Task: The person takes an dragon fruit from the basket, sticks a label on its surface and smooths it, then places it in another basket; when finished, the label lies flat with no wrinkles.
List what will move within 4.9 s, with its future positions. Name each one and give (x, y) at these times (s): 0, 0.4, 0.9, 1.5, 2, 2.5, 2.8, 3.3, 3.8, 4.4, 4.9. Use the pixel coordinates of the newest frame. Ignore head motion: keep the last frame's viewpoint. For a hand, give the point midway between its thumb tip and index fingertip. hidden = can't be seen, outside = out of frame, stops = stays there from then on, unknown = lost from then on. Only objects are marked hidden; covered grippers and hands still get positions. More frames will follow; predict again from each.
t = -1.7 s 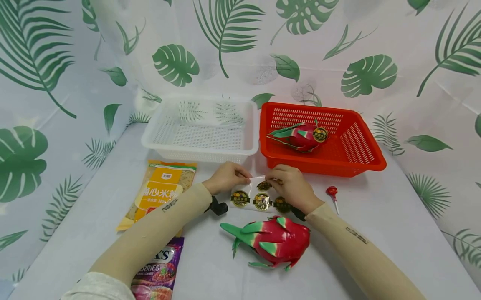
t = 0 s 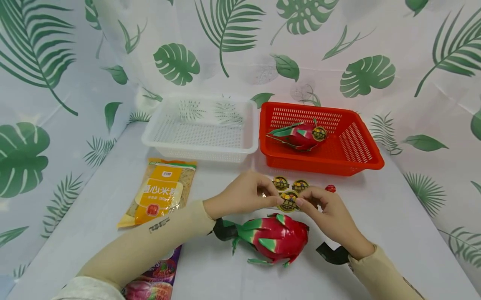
round black and gold label: (289, 201) (293, 228) (294, 234) (293, 235) (294, 234) (292, 234) (292, 234) (291, 233) (292, 235) (292, 235) (290, 231)
left hand: (288, 204) (290, 229) (287, 234) (284, 229) (285, 233) (286, 237) (287, 239) (283, 236) (294, 230) stops
right hand: (303, 202) (306, 224) (307, 234) (309, 231) (310, 232) (311, 237) (311, 240) (317, 236) (317, 230) (330, 186) (333, 161)

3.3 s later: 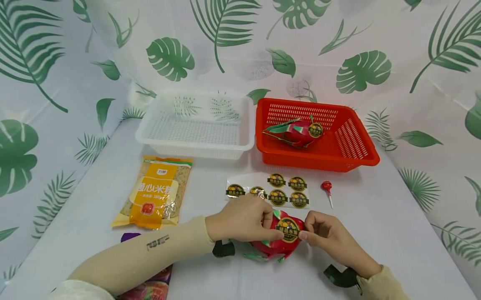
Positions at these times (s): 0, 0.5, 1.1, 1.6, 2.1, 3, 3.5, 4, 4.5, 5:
red dragon fruit with green tips: (274, 238) (274, 234) (276, 236) (275, 233) (276, 221) (299, 147) (305, 134) (302, 136) (303, 141) (302, 146)
round black and gold label: (288, 230) (288, 232) (288, 232) (287, 228) (287, 215) (307, 140) (314, 127) (311, 130) (311, 140) (307, 149)
left hand: (280, 234) (290, 228) (290, 233) (289, 229) (288, 216) (309, 143) (319, 127) (315, 131) (315, 138) (312, 141)
right hand: (313, 233) (313, 227) (327, 183) (329, 158) stops

